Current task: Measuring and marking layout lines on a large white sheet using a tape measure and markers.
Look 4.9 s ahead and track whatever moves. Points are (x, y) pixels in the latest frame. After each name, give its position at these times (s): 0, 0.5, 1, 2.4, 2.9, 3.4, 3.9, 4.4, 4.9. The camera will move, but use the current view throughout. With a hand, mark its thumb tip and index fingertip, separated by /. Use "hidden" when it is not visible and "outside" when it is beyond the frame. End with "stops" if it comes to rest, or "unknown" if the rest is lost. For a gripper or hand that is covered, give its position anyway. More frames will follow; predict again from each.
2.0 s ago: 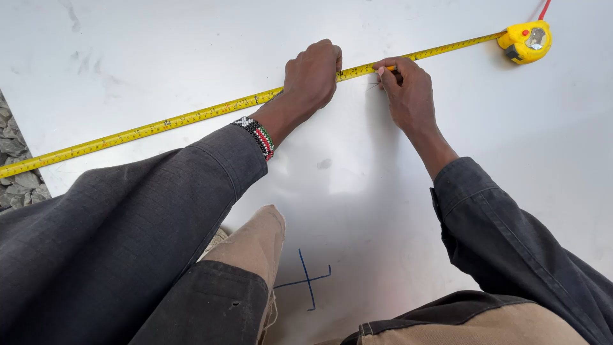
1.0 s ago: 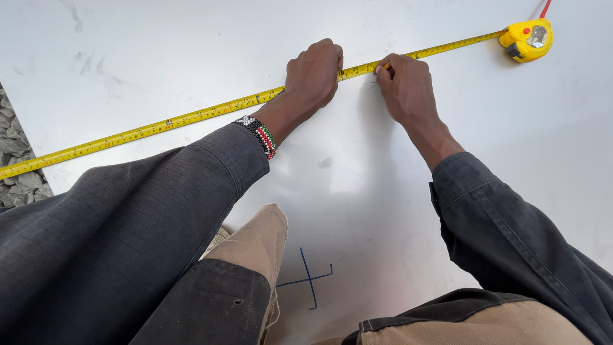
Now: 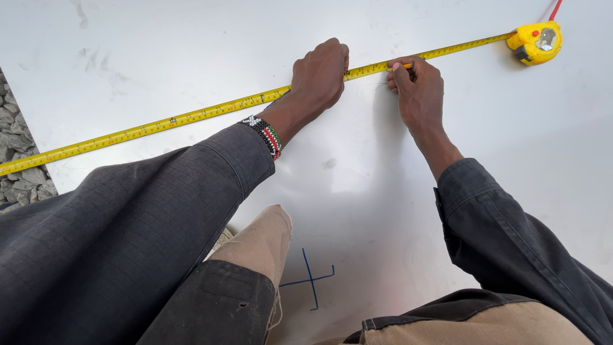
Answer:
yellow tape measure: (274, 95) (275, 95) (274, 94) (225, 168) (236, 161) (235, 164) (228, 167) (221, 172) (220, 173)
blue-capped marker: hidden hidden hidden (116, 238) (84, 260) (53, 280) (65, 279) (56, 280) (63, 283)
left hand: (323, 77)/(339, 74) (323, 75)/(339, 73) (323, 76)/(338, 73) (168, 189)/(181, 183) (28, 219)/(27, 193) (75, 219)/(81, 216) (80, 205)/(91, 214) (62, 207)/(74, 212) (74, 208)/(81, 212)
right hand: (398, 64)/(387, 68) (400, 65)/(389, 70) (393, 71)/(394, 84) (425, 74)/(447, 66) (422, 73)/(447, 59) (466, 73)/(434, 82) (427, 89)/(442, 71) (412, 96)/(433, 78) (402, 97)/(441, 76)

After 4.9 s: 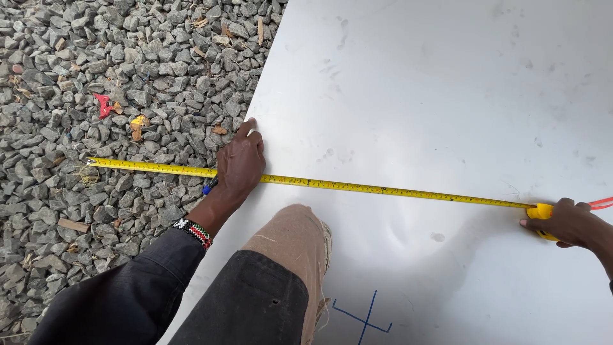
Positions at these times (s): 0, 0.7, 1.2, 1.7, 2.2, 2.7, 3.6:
yellow tape measure: (321, 184) (320, 192) (317, 187) (311, 189) (317, 170) (300, 166) (320, 180)
blue-capped marker: (211, 186) (213, 187) (214, 183) (215, 182) (222, 205) (213, 193) hidden
left hand: (257, 143)/(256, 148) (260, 141)/(258, 150) (262, 139)/(262, 144) (263, 136)/(263, 146) (290, 182)/(297, 166) (270, 165)/(286, 160) (279, 167)/(285, 173)
right hand: (518, 219)/(557, 223) (545, 236)/(527, 232) (522, 228)/(546, 227) (525, 231)/(542, 232) (526, 227)/(541, 233) (519, 230)/(553, 223) (533, 237)/(552, 231)

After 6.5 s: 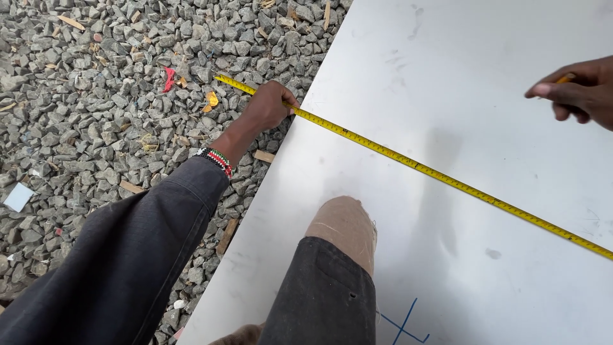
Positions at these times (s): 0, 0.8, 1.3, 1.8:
short orange pencil: (556, 84) (299, 119) (301, 120) (292, 138)
right hand: (536, 86)/(528, 94) (300, 121)/(296, 124) (300, 119)/(295, 124) (294, 136)/(293, 141)

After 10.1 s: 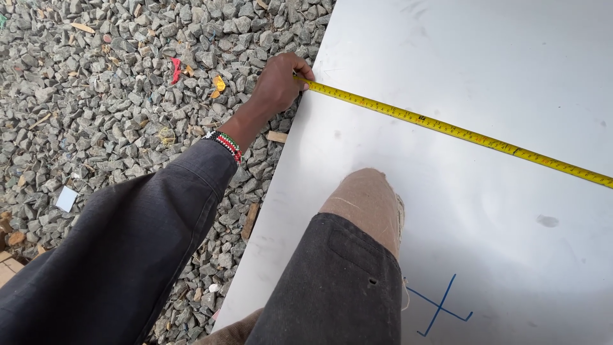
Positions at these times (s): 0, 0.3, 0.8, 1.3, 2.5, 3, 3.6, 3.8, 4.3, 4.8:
yellow tape measure: (512, 149) (517, 152) (512, 154) (491, 150) (516, 160) (520, 160) (562, 175) (501, 154) (510, 160) (512, 162)
blue-capped marker: hidden hidden hidden hidden hidden (256, 132) (492, 140) (525, 148) (548, 158) (549, 161)

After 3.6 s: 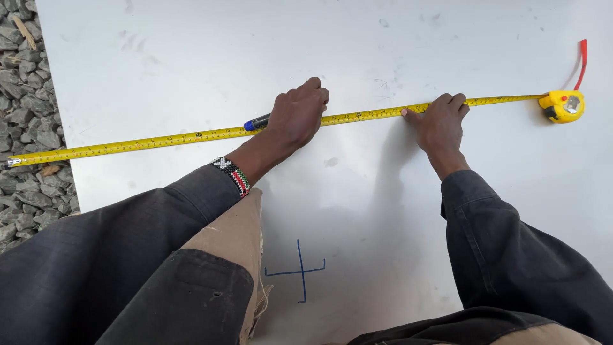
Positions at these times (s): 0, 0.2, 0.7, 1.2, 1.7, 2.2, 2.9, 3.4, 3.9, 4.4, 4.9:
yellow tape measure: (326, 121) (282, 125) (291, 127) stops
short orange pencil: hidden hidden hidden (432, 117) (421, 118) (408, 131) (418, 116) (434, 120) (430, 118) (424, 120) (422, 120)
blue-capped marker: (260, 122) (288, 115) (311, 113) stops
left hand: (317, 105)/(320, 106) (348, 107)/(347, 109) (367, 113)/(366, 112) (368, 111)/(367, 115) (369, 110)/(368, 115) (369, 110)/(368, 115) (369, 110)/(368, 113) (350, 111)/(367, 108) (352, 111)/(366, 111) (353, 111)/(366, 112) (367, 112)/(369, 112)
right hand: (405, 110)/(442, 106) (404, 111)/(440, 107) (421, 115)/(444, 110) (424, 115)/(421, 113) (416, 119)/(407, 116) (415, 120)/(405, 126) (416, 116)/(406, 115) (437, 124)/(420, 126) (426, 118)/(417, 114) (418, 117)/(410, 115) (416, 119)/(410, 112)

